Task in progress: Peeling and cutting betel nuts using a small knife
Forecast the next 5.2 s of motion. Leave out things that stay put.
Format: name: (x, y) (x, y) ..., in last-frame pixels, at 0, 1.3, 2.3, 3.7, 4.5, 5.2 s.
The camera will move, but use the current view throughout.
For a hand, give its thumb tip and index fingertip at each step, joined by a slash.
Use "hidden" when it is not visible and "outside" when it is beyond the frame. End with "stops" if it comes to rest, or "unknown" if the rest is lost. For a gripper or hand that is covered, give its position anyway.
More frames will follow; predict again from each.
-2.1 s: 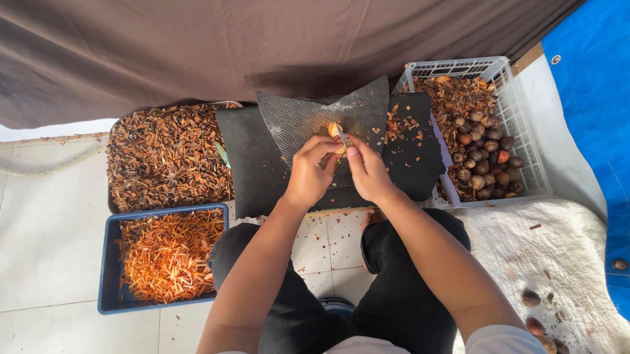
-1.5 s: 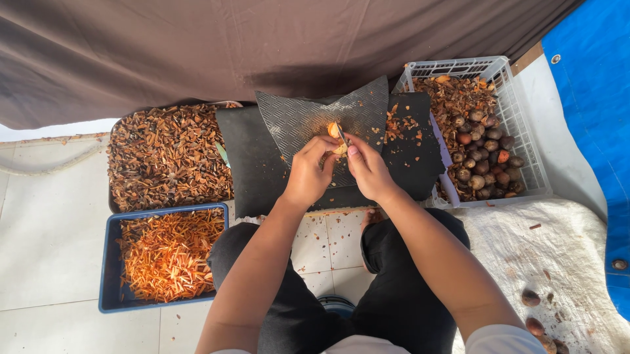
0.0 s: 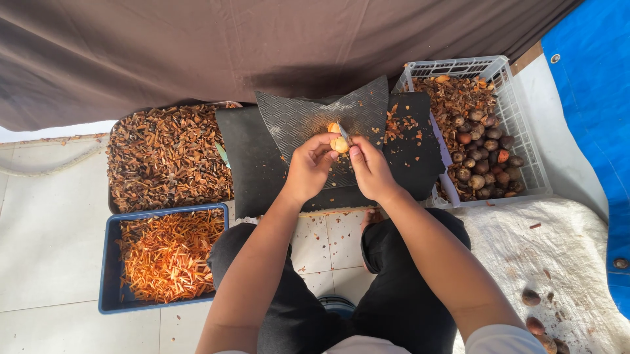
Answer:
small knife with green handle: (348, 140) (351, 161) (381, 159) (349, 167) (329, 170) (327, 169)
peeled betel nut half: (340, 145) (294, 141) (300, 148) (316, 158) stops
left hand: (338, 150)/(339, 133) (294, 148)/(289, 132) (300, 151)/(296, 140) (315, 167)/(314, 153) stops
right hand: (354, 148)/(343, 150) (355, 171)/(357, 164) (376, 169)/(380, 168) (357, 187)/(348, 161) (343, 197)/(330, 170) (340, 201)/(330, 171)

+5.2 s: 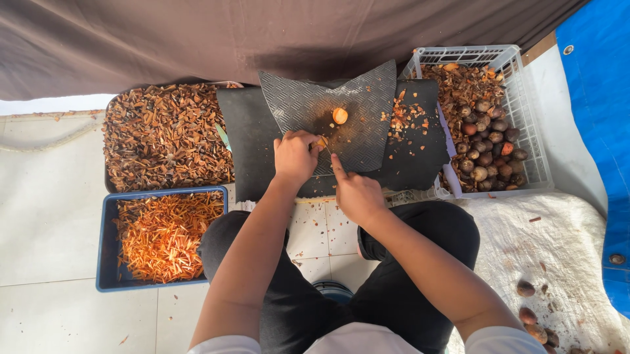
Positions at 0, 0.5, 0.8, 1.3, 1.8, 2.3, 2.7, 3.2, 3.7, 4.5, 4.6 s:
right hand: (342, 186)/(334, 156) (344, 179)/(338, 153) (344, 179)/(338, 150) (346, 182)/(338, 153) (344, 182)/(338, 157) (335, 174)/(333, 153) (340, 177)/(337, 154) (340, 180)/(336, 155) (342, 181)/(338, 155) (337, 182)/(335, 156) (336, 181)/(333, 156)

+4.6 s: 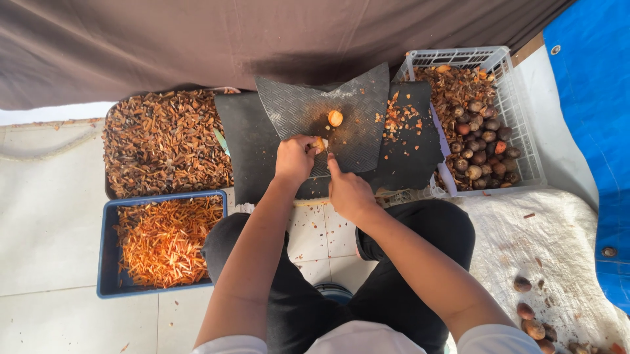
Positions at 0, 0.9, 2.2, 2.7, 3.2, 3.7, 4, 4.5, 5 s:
right hand: (333, 181)/(329, 156) (330, 174)/(325, 150) (335, 176)/(341, 174) (333, 177)/(340, 175) (332, 172)/(339, 170) (330, 163)/(333, 164) (336, 176)/(344, 173) (336, 173)/(343, 179) (333, 176)/(341, 180)

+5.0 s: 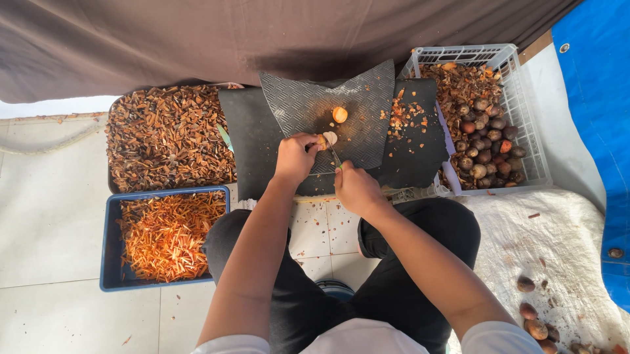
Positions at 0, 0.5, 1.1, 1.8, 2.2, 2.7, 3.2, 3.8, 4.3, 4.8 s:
small knife with green handle: (335, 156) (332, 155) (329, 150) (334, 152) (332, 154) (330, 151) (330, 149) (327, 146) (329, 156) (352, 150)
right hand: (337, 173)/(345, 176) (336, 171)/(343, 172) (332, 162)/(338, 163) (337, 167)/(346, 171) (335, 171)/(344, 174) (333, 172)/(341, 171) (332, 166)/(340, 167) (336, 162)/(337, 161) (341, 175)/(343, 173) (355, 164)/(360, 168)

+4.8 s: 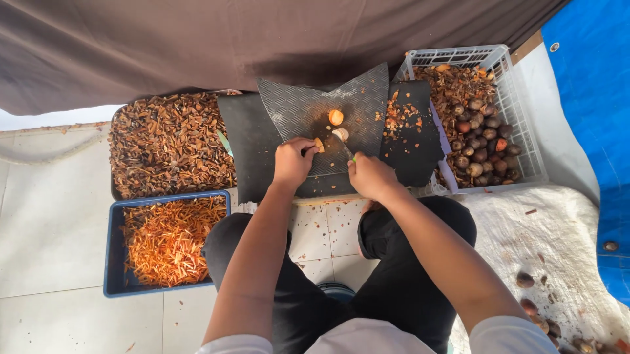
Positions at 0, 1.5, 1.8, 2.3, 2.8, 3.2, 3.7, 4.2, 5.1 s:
small knife with green handle: (348, 150) (329, 148) (329, 148) (327, 147) (333, 159) (344, 152) (333, 157) (331, 156) (340, 155)
left hand: (317, 149)/(315, 143) (319, 149)/(318, 146) (318, 150)/(318, 146) (318, 152)/(317, 147) (320, 149)/(316, 145) (319, 150)/(315, 144) (318, 149)/(316, 143) (318, 150)/(316, 142) (316, 148)/(324, 134)
right hand: (351, 164)/(356, 168) (333, 167)/(342, 166) (335, 165)/(341, 164) (335, 159)/(335, 161) (338, 174)/(345, 174) (346, 167)/(355, 170) (335, 171)/(343, 172) (333, 176)/(342, 174) (339, 172)/(347, 171)

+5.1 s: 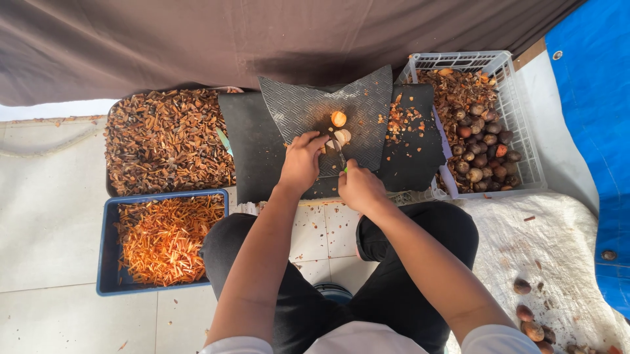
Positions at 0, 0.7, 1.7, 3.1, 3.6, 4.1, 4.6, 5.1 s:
small knife with green handle: (342, 157) (342, 157) (328, 155) (325, 148) (324, 146) (334, 160) (326, 156) (324, 155)
left hand: (318, 150)/(327, 136) (311, 148)/(314, 135) (313, 148)/(310, 140) (313, 149)/(310, 146) stops
right hand: (341, 175)/(349, 174) (346, 172)/(350, 174) (330, 174)/(336, 173) (332, 167)/(334, 161) (331, 162)/(332, 161) (338, 176)/(344, 180) (328, 171)/(337, 173) (329, 171)/(335, 172)

